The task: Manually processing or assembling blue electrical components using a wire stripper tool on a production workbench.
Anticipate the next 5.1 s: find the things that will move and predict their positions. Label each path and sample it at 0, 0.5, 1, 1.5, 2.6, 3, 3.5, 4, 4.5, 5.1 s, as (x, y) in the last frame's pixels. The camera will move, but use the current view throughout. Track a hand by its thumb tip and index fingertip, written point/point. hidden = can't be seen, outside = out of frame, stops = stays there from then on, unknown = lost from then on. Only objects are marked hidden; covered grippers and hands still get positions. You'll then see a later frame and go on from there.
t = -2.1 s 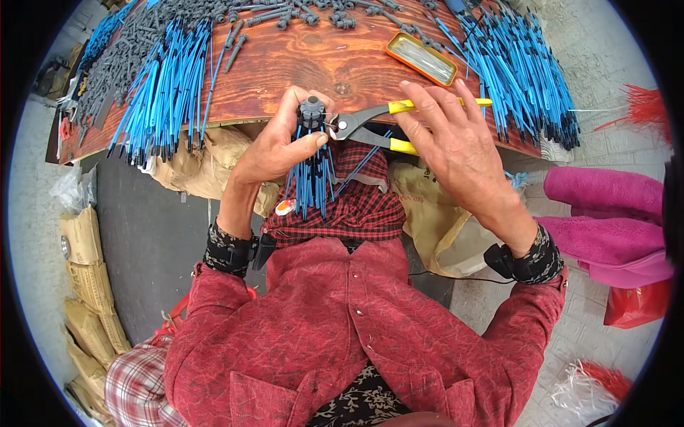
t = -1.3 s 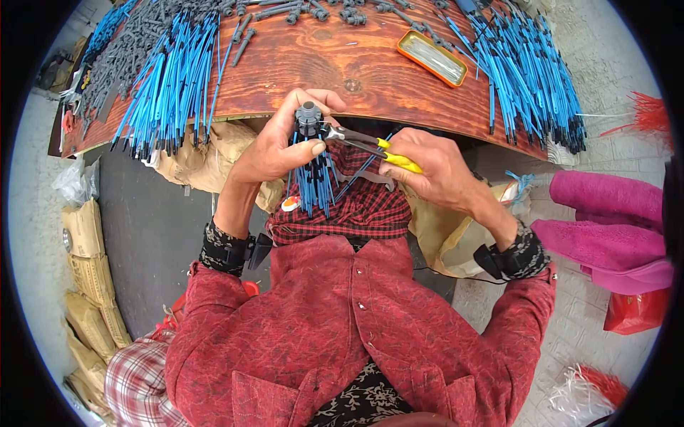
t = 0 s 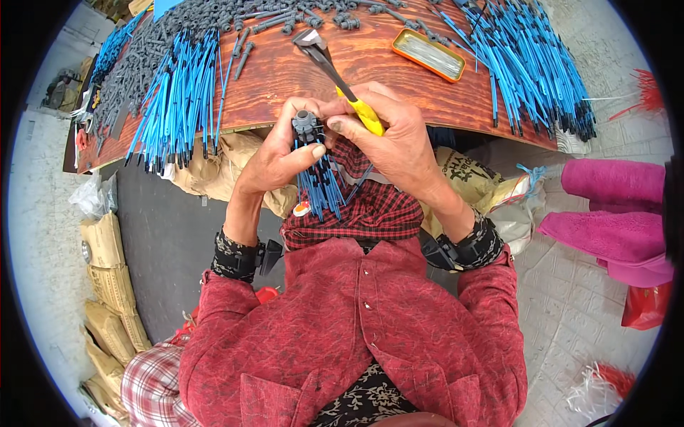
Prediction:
yellow-handled cutting pliers: (347, 94) (354, 99) (352, 98) (414, 153) (392, 164) (388, 187) (369, 191) (374, 187) (365, 192) (353, 200)
blue rib bundle with gray hub: (314, 160) (316, 157) (320, 158) (326, 161) (323, 170) (319, 188) (298, 191) (305, 181) (293, 187) (277, 200)
left hand: (324, 148)/(322, 116) (327, 142)/(321, 115) (333, 141)/(330, 115) (341, 152)/(339, 126) (339, 168)/(334, 136) (339, 217)/(330, 161) (322, 212)/(300, 167) (329, 203)/(299, 164) (312, 209)/(282, 173) (305, 213)/(297, 174)
right hand: (332, 128)/(333, 110) (337, 131)/(341, 116) (340, 120)/(343, 107) (433, 167)/(405, 166) (384, 188)/(407, 179) (382, 208)/(397, 188) (364, 213)/(379, 193) (368, 209)/(381, 187) (366, 212)/(372, 191) (363, 214)/(370, 199)

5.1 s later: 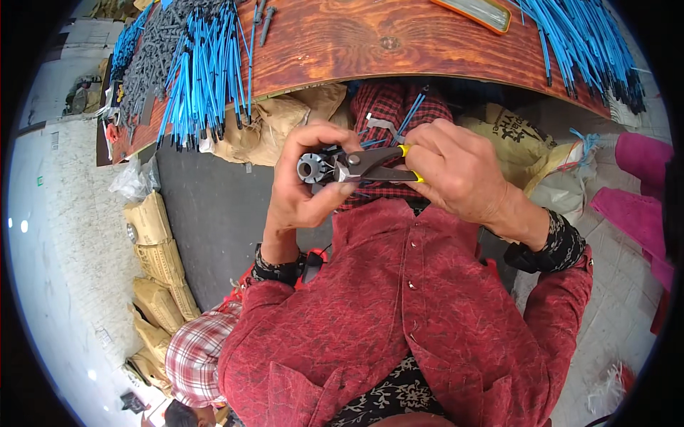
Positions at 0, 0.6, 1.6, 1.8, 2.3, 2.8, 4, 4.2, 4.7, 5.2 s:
yellow-handled cutting pliers: (402, 164) (435, 154) (460, 141) (458, 138) (452, 135) (452, 156) (448, 141) (445, 124) (446, 154) (434, 121)
blue rib bundle with gray hub: (316, 169) (343, 170) (367, 138) (367, 134) (362, 134) (364, 136) (359, 132) (355, 128) (360, 133) (348, 127)
left hand: (348, 181)/(337, 139) (366, 172)/(361, 131) (389, 144)/(392, 106) (389, 134)/(390, 96) (383, 142)/(384, 100) (388, 144)/(390, 101) (381, 138)/(384, 90) (377, 128)/(377, 84) (386, 150)/(385, 97) (375, 134)/(367, 87)
right hand: (413, 179)/(420, 163) (453, 158)/(466, 151) (475, 184)/(477, 131) (480, 158)/(487, 111) (480, 185)/(484, 130) (498, 176)/(486, 202) (493, 186)/(484, 179) (492, 181)/(498, 121) (492, 142)/(483, 221) (475, 158)/(474, 99)

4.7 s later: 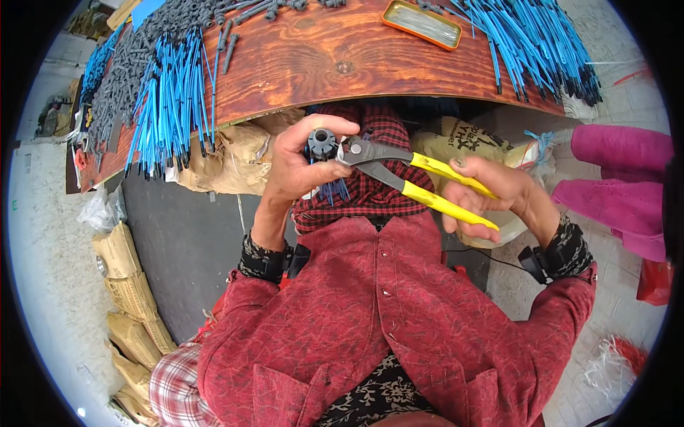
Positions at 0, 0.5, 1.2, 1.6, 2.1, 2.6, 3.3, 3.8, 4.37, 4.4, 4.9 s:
yellow-handled cutting pliers: (408, 173) (396, 144) (407, 154) (412, 149) (397, 144) (395, 145) (406, 143) (407, 135) (394, 151) (391, 151) (363, 153)
blue rib bundle with gray hub: (326, 161) (315, 156) (325, 156) (325, 156) (304, 158) (322, 154) (324, 158) (327, 154) (321, 152) (319, 153) (307, 148)
left hand: (352, 175)/(349, 125) (341, 161)/(331, 116) (349, 152)/(342, 122) (350, 150)/(351, 113) (283, 152)/(319, 78) (307, 149)/(338, 93) (317, 156)/(355, 109) (326, 146)/(352, 113) (325, 142)/(343, 114) (321, 141)/(340, 113) (295, 134)/(324, 112)
right hand: (451, 158)/(449, 231) (436, 174)/(433, 120) (429, 182)/(432, 166) (434, 179)/(437, 168) (432, 170)/(414, 159) (438, 167)/(402, 145) (453, 162)/(411, 139) (466, 148)/(416, 128) (418, 170)/(386, 141) (411, 173)/(381, 143) (378, 169)/(356, 136)

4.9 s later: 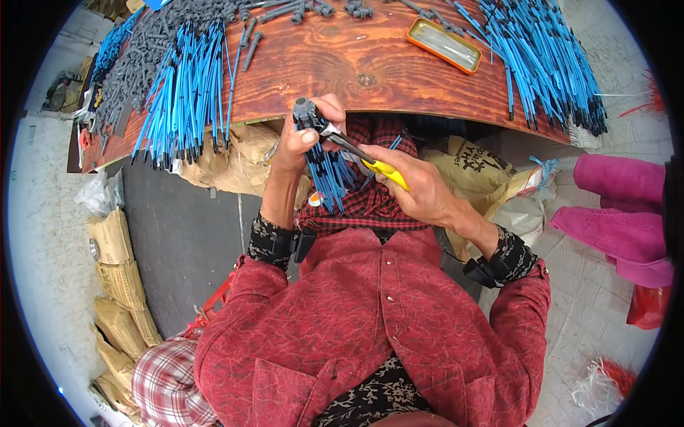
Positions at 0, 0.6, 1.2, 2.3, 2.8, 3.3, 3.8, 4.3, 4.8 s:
yellow-handled cutting pliers: (372, 162) (386, 166) (398, 168) (392, 176) (392, 182) (391, 172) (390, 170) (399, 171) (402, 176)
blue rib bundle with gray hub: (320, 152) (327, 157) (331, 159) (332, 164) (333, 165) (334, 159) (335, 162) stops
left hand: (310, 136)/(340, 118) (330, 164)/(347, 101) (347, 162)/(351, 127) (331, 173)/(351, 132) (332, 175)/(351, 134) (335, 160)/(354, 120) (343, 167)/(353, 129) (346, 170)/(364, 136) (345, 176)/(366, 134)
right hand: (385, 179)/(368, 145) (402, 188)/(393, 165) (426, 204)/(438, 173) (438, 192)/(414, 195) (437, 182)/(415, 232) (425, 198)/(427, 145) (428, 217)/(421, 177) (451, 217)/(399, 182) (454, 222)/(407, 196)

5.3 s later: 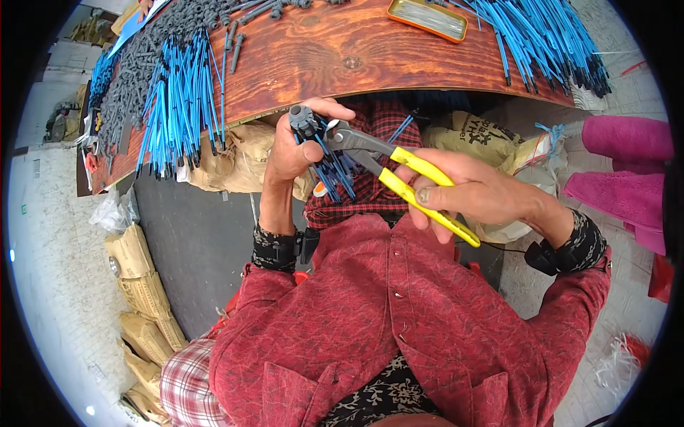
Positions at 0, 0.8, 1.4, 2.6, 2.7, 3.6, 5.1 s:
yellow-handled cutting pliers: (390, 164) (391, 155) (370, 175) (395, 153) (393, 155) (395, 145) (364, 179)
left hand: (316, 165)/(347, 115) (318, 160)/(347, 117) (303, 158)/(340, 116) (304, 134)/(337, 91) (308, 135)/(342, 96) (315, 135)/(345, 102) (282, 141)/(323, 101)
right hand: (422, 203)/(402, 191) (429, 186)/(397, 170) (388, 201)/(367, 189) (418, 181)/(399, 172) (418, 188)/(394, 164) (421, 175)/(393, 158) (387, 192)/(346, 207)

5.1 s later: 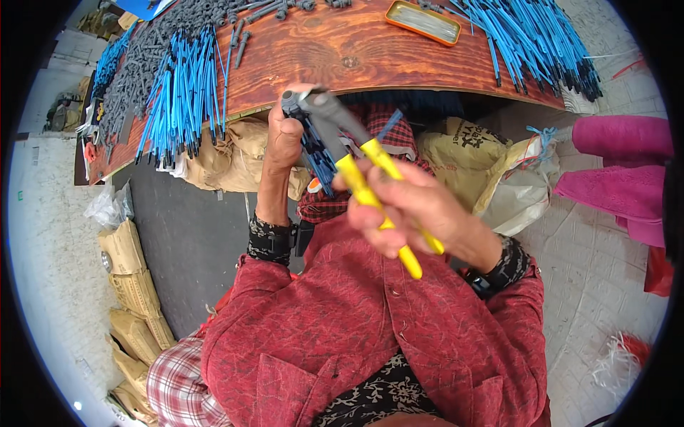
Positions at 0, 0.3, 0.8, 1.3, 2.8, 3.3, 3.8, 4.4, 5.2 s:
yellow-handled cutting pliers: (359, 157) (390, 126) (397, 126) (409, 123) (376, 120) (372, 126) (364, 133) (369, 134) (344, 140)
blue rib bundle with gray hub: (311, 142) (316, 141) (329, 138) (335, 138) (309, 138) (313, 138) (317, 136) (316, 137) (303, 137)
left hand: (284, 124)/(324, 92) (288, 119)/(324, 91) (322, 118)/(338, 96) (334, 118)/(350, 96) (319, 134)/(322, 78) (323, 139)/(332, 106) (328, 128)/(329, 91) (329, 136)/(323, 100) (318, 127)/(305, 89)
right hand: (380, 169)/(342, 185) (402, 148)/(393, 143) (421, 154)/(418, 152) (432, 150)/(424, 142) (400, 145)/(396, 144) (403, 153)/(400, 155) (388, 160)/(394, 148) (391, 159)/(394, 153) (373, 168)/(375, 151)

